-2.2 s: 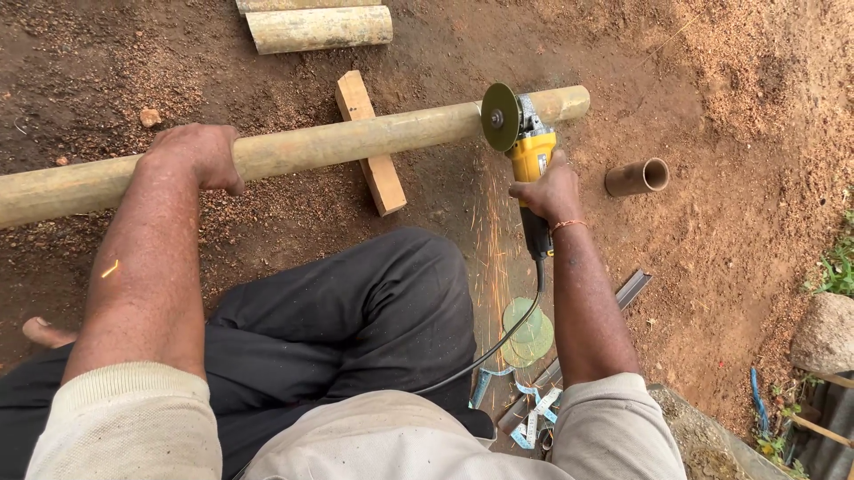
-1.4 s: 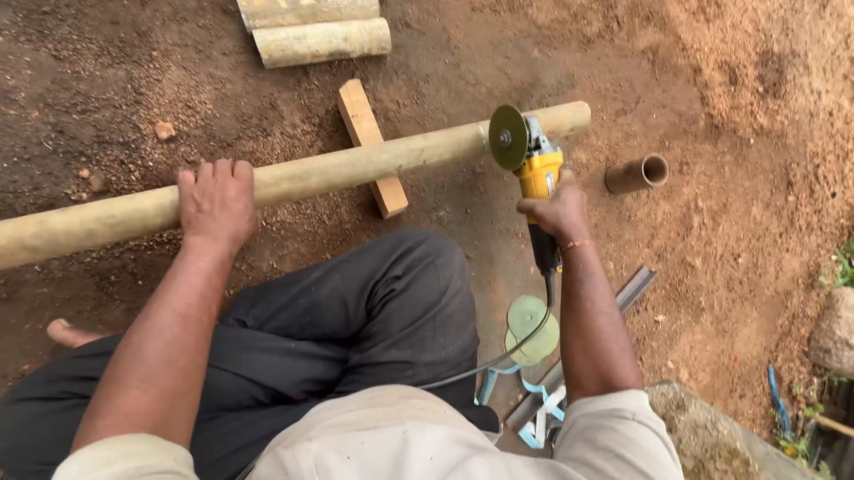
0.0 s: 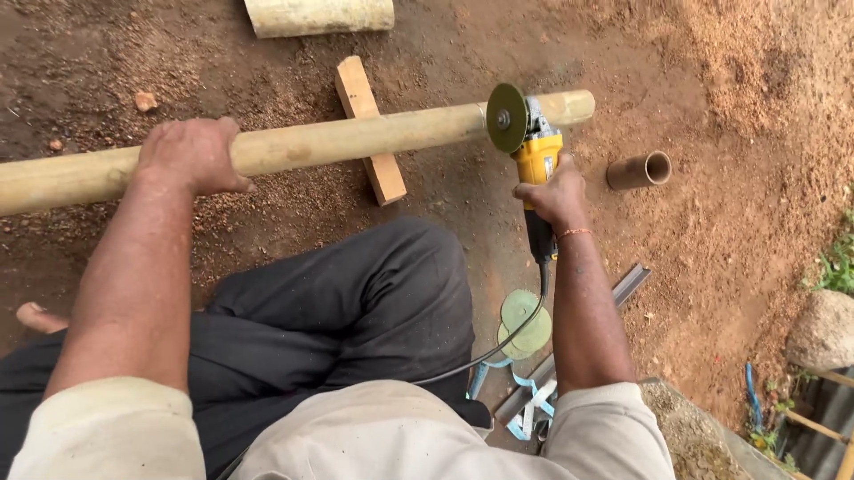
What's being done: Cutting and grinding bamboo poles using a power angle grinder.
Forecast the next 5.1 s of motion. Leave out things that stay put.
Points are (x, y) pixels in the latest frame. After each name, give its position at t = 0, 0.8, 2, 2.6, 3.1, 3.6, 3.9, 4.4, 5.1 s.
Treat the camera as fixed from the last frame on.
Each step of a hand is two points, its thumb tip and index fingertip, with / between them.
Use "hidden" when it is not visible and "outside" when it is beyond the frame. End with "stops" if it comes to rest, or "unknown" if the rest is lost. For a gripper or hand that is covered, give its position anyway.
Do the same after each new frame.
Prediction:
yellow angle grinder: (535, 159) (530, 156) (529, 155) (530, 155) (535, 157) (539, 153) (522, 150) (518, 145) (557, 156)
long tan pole: (287, 148) (289, 146) (283, 148) (280, 148) (226, 146) (242, 144) (258, 128) (245, 122) (66, 157)
left hand: (240, 189)/(227, 150) (245, 168)/(244, 142) (252, 177)/(243, 138) (254, 181)/(247, 139) (243, 163)/(244, 128) (252, 173)/(238, 126) (245, 167)/(224, 115) (246, 172)/(222, 104) (58, 279)/outside
right hand: (516, 189)/(550, 162) (515, 191)/(547, 164) (512, 188)/(548, 162) (513, 187)/(546, 161) (511, 189)/(530, 170) (517, 182)/(552, 154) (503, 180)/(536, 155) (496, 179)/(525, 156) (545, 178)/(530, 157)

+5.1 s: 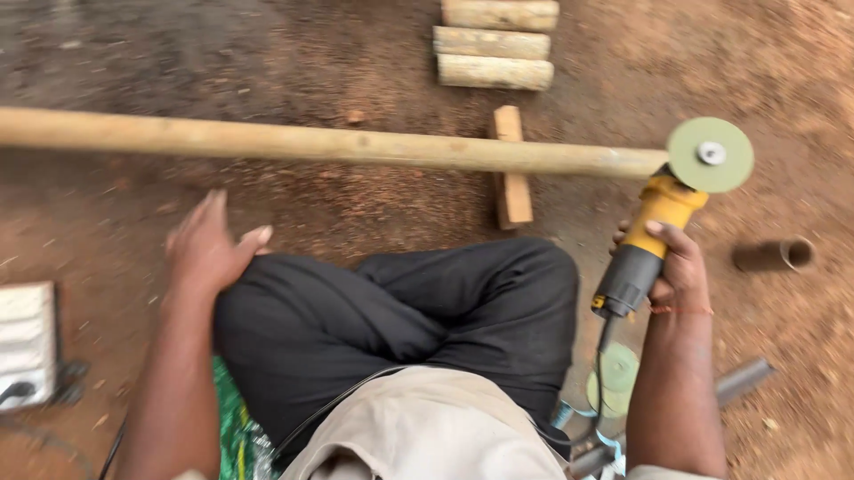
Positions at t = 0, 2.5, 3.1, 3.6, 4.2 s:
yellow angle grinder: (663, 213) (601, 214) (605, 214) (588, 211) (677, 245)
right hand: (649, 229)/(636, 213) (587, 227)/(573, 215) (592, 230)/(572, 214) (579, 231)/(563, 214) (648, 265)/(664, 239)

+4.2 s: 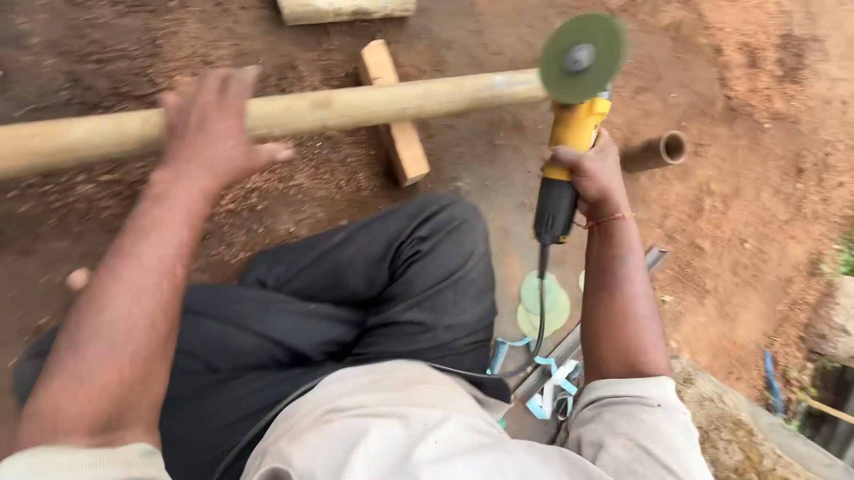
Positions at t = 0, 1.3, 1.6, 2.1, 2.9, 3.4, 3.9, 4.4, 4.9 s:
yellow angle grinder: (574, 129) (557, 125) (558, 125) (559, 123) (559, 128) (558, 128) (556, 129) (574, 122) (561, 128)
long tan pole: (294, 115) (316, 121) (314, 122) (314, 123) (311, 124) (312, 122) (312, 122) (309, 120) (313, 137)
left hand: (299, 159)/(258, 69) (245, 154)/(234, 121) (252, 155)/(238, 120) (252, 156)/(239, 120) (252, 152)/(245, 117) (252, 155)/(246, 117) (254, 155)/(244, 118) (250, 155)/(243, 124) (256, 169)/(249, 138)
right hand: (549, 154)/(562, 126) (543, 161)/(577, 131) (543, 163)/(578, 134) (545, 161)/(579, 132) (545, 166)/(579, 136) (543, 166)/(580, 134) (541, 167)/(575, 137) (552, 159)/(587, 131) (546, 161)/(580, 132)

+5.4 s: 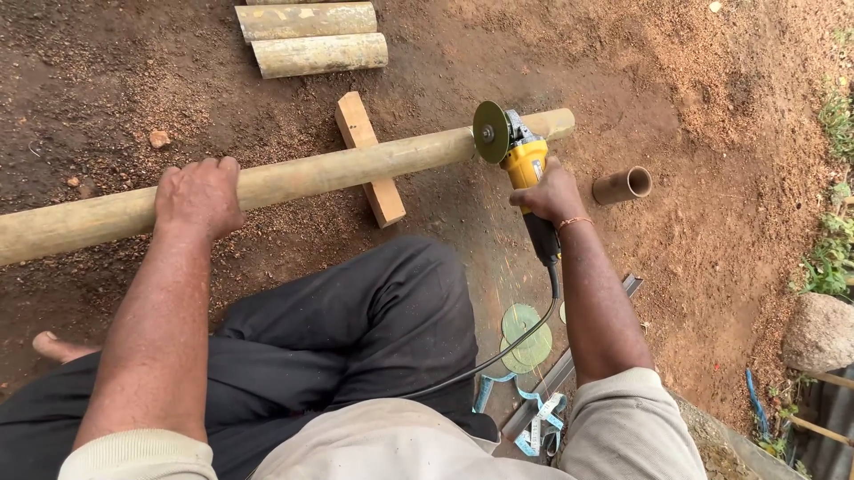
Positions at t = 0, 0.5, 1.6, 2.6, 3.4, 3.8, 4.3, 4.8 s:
yellow angle grinder: (526, 167) (523, 168) (526, 169) (525, 171) (526, 177) (531, 197) (534, 177) (526, 180)
long tan pole: (291, 179) (283, 182) (285, 180) (284, 180) (285, 182) (284, 188) (290, 200) (292, 197)
left hand: (233, 214)/(227, 183) (236, 214)/(229, 181) (237, 212)/(230, 180) (239, 212)/(231, 179) (241, 220)/(234, 181) (239, 225)/(238, 193) (253, 238)/(236, 204) (247, 227)/(235, 203)
right hand: (517, 201)/(545, 173) (513, 202)/(544, 169) (515, 203)/(546, 171) (513, 205)/(544, 175) (514, 210)/(543, 181) (513, 226)/(546, 201) (519, 210)/(550, 181) (515, 212)/(541, 185)

